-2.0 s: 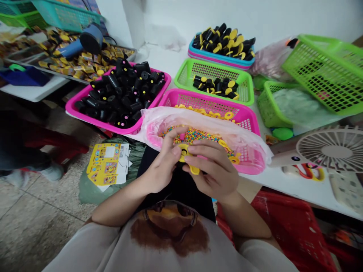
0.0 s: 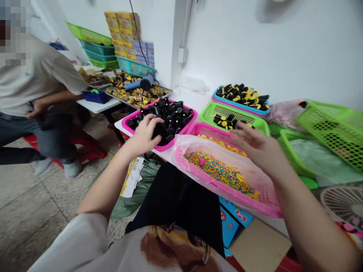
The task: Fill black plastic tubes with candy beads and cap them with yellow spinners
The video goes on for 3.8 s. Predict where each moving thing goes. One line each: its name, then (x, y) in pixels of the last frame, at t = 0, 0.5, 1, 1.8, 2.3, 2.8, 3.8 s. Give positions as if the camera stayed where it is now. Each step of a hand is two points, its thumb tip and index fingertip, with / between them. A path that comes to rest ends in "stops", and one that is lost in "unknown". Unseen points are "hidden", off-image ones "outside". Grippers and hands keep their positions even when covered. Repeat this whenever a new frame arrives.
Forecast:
black tube with pink center: hidden hidden hidden (195, 182) (173, 172) (160, 164) (172, 155)
black tube with pink center: hidden hidden hidden (209, 183) (185, 169) (172, 161) (182, 151)
left hand: (161, 138)/(165, 124) (156, 132)/(159, 125) unknown
right hand: (232, 136)/(235, 124) (241, 197)/(234, 191) (209, 186)/(206, 175) (206, 182)/(210, 174) (210, 161)/(203, 161) unknown

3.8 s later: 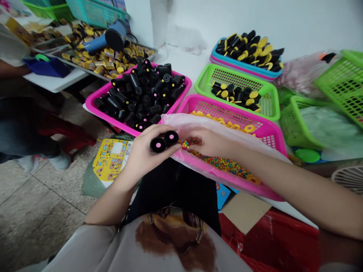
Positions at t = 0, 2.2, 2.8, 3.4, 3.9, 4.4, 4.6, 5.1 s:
black tube with pink center: (158, 144) (171, 136) (187, 130) (185, 127) (184, 127) (186, 128) (190, 131) (193, 151)
black tube with pink center: (171, 138) (182, 132) (194, 125) (192, 125) (192, 126) (197, 128) (201, 130) (209, 150)
left hand: (179, 146)/(176, 131) (188, 139)/(186, 126) (195, 135)/(196, 123) (197, 131)/(196, 123) (199, 132)/(197, 124) (203, 136)/(202, 125) (207, 140)/(206, 129) (216, 162)/(217, 147)
right hand: (186, 147)/(175, 144) (187, 146)/(177, 144) (203, 126)/(186, 123) (200, 123)/(180, 124) (208, 122)/(187, 127) unknown

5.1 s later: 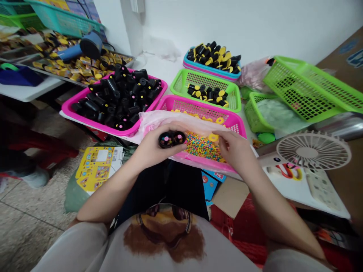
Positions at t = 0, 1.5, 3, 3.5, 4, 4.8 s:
black tube with pink center: (166, 140) (167, 159) (166, 162) (188, 180) (162, 170) (143, 166)
black tube with pink center: (179, 138) (181, 160) (180, 161) (185, 161) (189, 161) (180, 135)
yellow spinner cap: (213, 138) (182, 160) (187, 163) (192, 162) (197, 160) (190, 131)
left hand: (186, 147)/(185, 134) (188, 171)/(175, 141) (188, 191)/(176, 140) (193, 208)/(205, 158) (179, 190)/(181, 140) (165, 175)/(163, 162)
right hand: (218, 140)/(211, 134) (175, 172)/(174, 156) (185, 177)/(178, 160) unknown

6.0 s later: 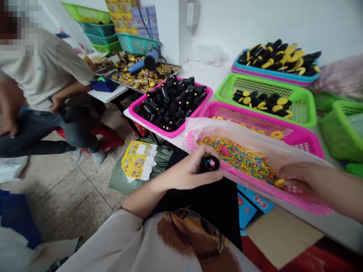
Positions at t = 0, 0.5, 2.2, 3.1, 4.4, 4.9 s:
black tube with pink center: (209, 164) (228, 164) (237, 198) hidden hidden hidden
yellow spinner cap: (263, 175) (239, 162) (246, 206) hidden hidden hidden
left hand: (223, 178)/(218, 163) (260, 185)/(247, 163) (258, 225)/(251, 198) (206, 159)/(216, 152) (177, 119)/(178, 112) (181, 103)/(177, 97)

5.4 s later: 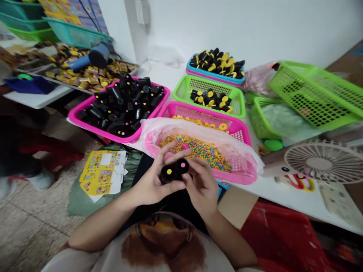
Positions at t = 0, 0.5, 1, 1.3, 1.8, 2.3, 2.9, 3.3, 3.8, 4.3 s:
black tube with yellow center: (168, 173) (145, 152) (138, 152) (133, 150) (152, 144) (164, 139) (160, 135) (160, 135) (156, 131) (161, 134)
black tube with pink center: (182, 166) (159, 145) (152, 147) (147, 144) (162, 138) (171, 134) (169, 129) (167, 129) (163, 126) (166, 131)
left hand: (188, 185)/(183, 141) (164, 152)/(165, 137) (157, 153)/(155, 133) (154, 148)/(154, 136) (167, 145)/(167, 132) (175, 140)/(174, 127) (174, 139)/(172, 120) (175, 138)/(173, 125) (168, 132)/(167, 123) (171, 134)/(171, 123)
right hand: (183, 174)/(185, 159) (185, 147)/(187, 149) (179, 146)/(173, 150) (168, 147)/(159, 148) (173, 141)/(164, 138) (180, 129)/(165, 129) (175, 146)/(172, 148) unknown

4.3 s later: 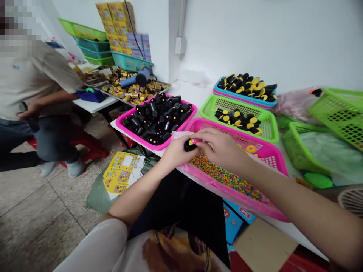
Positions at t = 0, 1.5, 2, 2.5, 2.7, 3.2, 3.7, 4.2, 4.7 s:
black tube with yellow center: (189, 145) (190, 147) (191, 148) (190, 146) (189, 147) (188, 149) (196, 171) (197, 183) (200, 186)
black tube with pink center: (194, 143) (197, 144) (197, 144) (197, 144) (196, 145) (198, 146) (209, 171) (209, 183) (213, 190)
handful of yellow spinner caps: hidden hidden (278, 142) (259, 193) (262, 192) (264, 202) stops
yellow spinner cap: hidden hidden hidden hidden hidden (273, 191) (216, 172) (216, 184) (221, 193)
left hand: (199, 147)/(200, 136) (200, 150)/(201, 142) (200, 151)/(201, 143) (200, 151)/(201, 143) (200, 151)/(200, 143) (203, 154)/(200, 141) (219, 184)/(210, 169) (226, 205)/(221, 176) (228, 211)/(222, 184)
right hand: (200, 140)/(188, 138) (229, 144)/(234, 144) (260, 125)/(260, 129) (251, 180)/(239, 177) (253, 181)/(240, 171) (264, 179)/(261, 182) (221, 175)/(211, 171) (216, 198)/(205, 191) (228, 199)/(218, 189)

